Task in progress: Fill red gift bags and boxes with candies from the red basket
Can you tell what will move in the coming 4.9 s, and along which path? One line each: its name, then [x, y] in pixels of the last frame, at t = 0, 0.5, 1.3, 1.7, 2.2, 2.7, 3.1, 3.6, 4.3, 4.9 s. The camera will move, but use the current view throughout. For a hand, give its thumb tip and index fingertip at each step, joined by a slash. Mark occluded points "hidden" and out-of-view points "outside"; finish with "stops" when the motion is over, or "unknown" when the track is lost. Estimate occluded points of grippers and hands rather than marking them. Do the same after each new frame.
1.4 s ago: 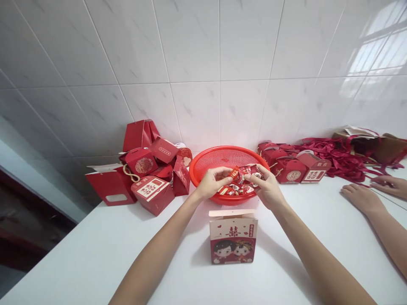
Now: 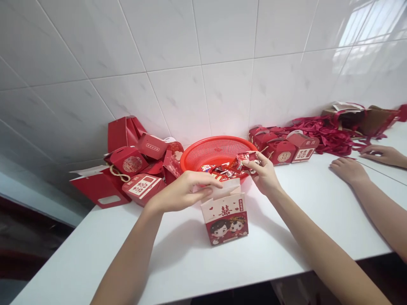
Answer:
red and cream gift box with cartoon couple: [225, 214] [222, 200] [226, 203] [226, 205] [226, 203] stops
handful of red and white wrapped candies: [247, 160] [249, 160] [227, 172] [225, 177] [227, 174] [224, 177] [224, 178] [228, 170] [221, 178] hidden
left hand: [216, 191]/[226, 191] [220, 187]/[222, 176] [223, 195]/[229, 174] [223, 194]/[227, 180] [220, 182]/[220, 188] [217, 178]/[218, 185] [217, 179]/[218, 185] [218, 178]/[217, 186] [218, 178]/[215, 186] [218, 179]/[219, 185]
right hand: [242, 162]/[247, 157] [246, 158]/[251, 156] [222, 167]/[224, 162] [218, 176]/[216, 173] [220, 174]/[222, 169] [217, 178]/[218, 176] [218, 180]/[219, 178] [223, 169]/[228, 168] [214, 179]/[217, 175] [227, 174]/[225, 179]

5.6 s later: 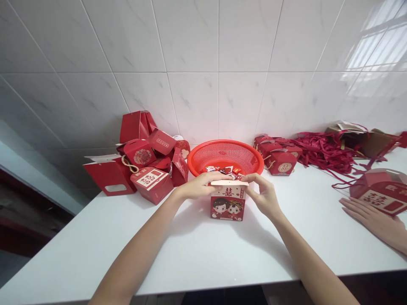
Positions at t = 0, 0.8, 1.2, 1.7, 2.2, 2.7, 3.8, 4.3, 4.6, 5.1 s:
red and cream gift box with cartoon couple: [228, 201] [229, 200] [231, 201] [275, 191] [315, 168] [310, 157] [302, 156] stops
red floral gift bag with gold characters: [179, 166] [179, 166] [179, 166] [179, 166] [179, 166] [179, 166] [180, 163] [189, 178] [224, 202] [229, 192]
left hand: [223, 188]/[234, 180] [227, 182]/[231, 186] [228, 185]/[230, 190] [229, 193]/[233, 183] [229, 198]/[233, 187] [229, 199]/[234, 188] [171, 151]/[172, 145] [187, 146]/[189, 146] [218, 162]/[222, 164] [225, 171]/[231, 174]
right hand: [242, 182]/[243, 183] [240, 185]/[241, 187] [243, 185]/[244, 191] [296, 173]/[295, 177] [322, 159]/[322, 161] [297, 165]/[307, 158] [257, 180]/[254, 171] [253, 187]/[252, 172] [244, 214]/[240, 185] [246, 199]/[243, 187]

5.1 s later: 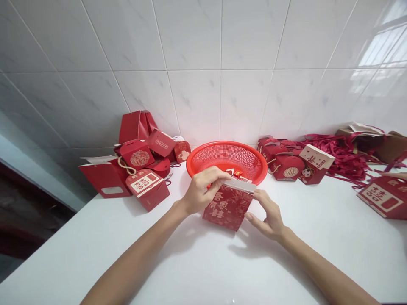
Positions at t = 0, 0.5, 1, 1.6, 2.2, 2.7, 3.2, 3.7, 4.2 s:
red floral gift bag with gold characters: [228, 204] [231, 209] [231, 210] [233, 211] [233, 212] [233, 211] [236, 213] [235, 211] [238, 218]
left hand: [224, 180]/[231, 183] [224, 190]/[230, 193] [225, 196]/[232, 191] [225, 200]/[236, 188] [213, 196]/[237, 188] [215, 198]/[238, 186] [229, 198]/[237, 185] [228, 199]/[238, 186] [228, 197]/[236, 176]
right hand: [248, 211]/[244, 197] [251, 206]/[252, 186] [251, 214]/[242, 198] [254, 233]/[241, 213] [257, 232]/[244, 211] [257, 221]/[249, 199] [254, 217]/[248, 198] [255, 215]/[253, 192] [262, 197]/[252, 179]

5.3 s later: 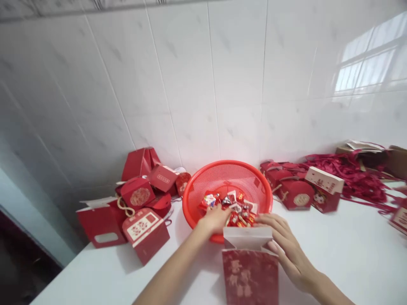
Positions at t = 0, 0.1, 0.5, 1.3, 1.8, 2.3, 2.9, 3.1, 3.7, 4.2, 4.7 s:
red plastic basket: [227, 201] [231, 200] [232, 195] [223, 186] stops
left hand: [236, 230]/[234, 208] [236, 230]/[233, 208] [233, 225]/[234, 202] [235, 214]/[235, 203] [243, 216]/[238, 214] [245, 218]/[243, 207] [237, 216]/[240, 216] [239, 217]/[240, 217] [241, 218]/[241, 216] stops
right hand: [271, 241]/[255, 225] [269, 240]/[255, 223] [271, 240]/[255, 222] [272, 231]/[259, 234] [266, 233]/[259, 236] [265, 233]/[260, 236] [265, 234]/[265, 241] [265, 234]/[261, 237] stops

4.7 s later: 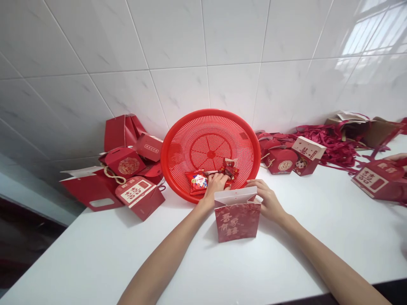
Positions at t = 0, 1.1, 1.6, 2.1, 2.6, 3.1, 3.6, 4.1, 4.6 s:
left hand: [228, 186]/[228, 183] [227, 186]/[232, 180] [227, 186]/[232, 180] [226, 186]/[231, 178] [228, 185]/[232, 177] [226, 186]/[232, 178] [223, 181]/[229, 175] [226, 183]/[230, 173] [221, 177]/[223, 168]
right hand: [248, 195]/[243, 196] [245, 195]/[241, 196] [245, 196]/[241, 198] [246, 198]/[240, 197] [245, 197]/[239, 196] [235, 186]/[238, 190] [229, 181]/[226, 178] [230, 182]/[226, 181] [230, 185]/[226, 182]

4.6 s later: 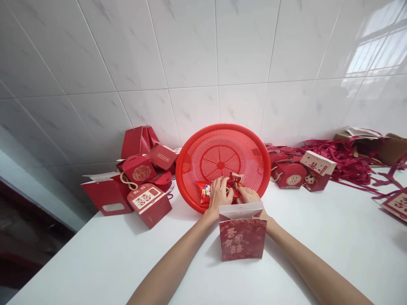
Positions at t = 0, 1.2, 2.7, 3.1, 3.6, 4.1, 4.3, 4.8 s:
handful of red and gold wrapped candies: [236, 186] [235, 189] [244, 180] [239, 186] [244, 182] [238, 187] stops
left hand: [229, 188]/[231, 179] [219, 189]/[228, 180] [235, 202]/[237, 193] [234, 201]/[233, 203] [229, 199]/[234, 189] [228, 198]/[231, 183] [224, 192]/[226, 174] [221, 190]/[225, 186]
right hand: [237, 197]/[233, 193] [237, 195]/[237, 195] [252, 181]/[255, 181] [239, 190]/[244, 182] [245, 186]/[250, 177] [242, 191]/[245, 183] [239, 195]/[241, 186] [239, 194]/[242, 186]

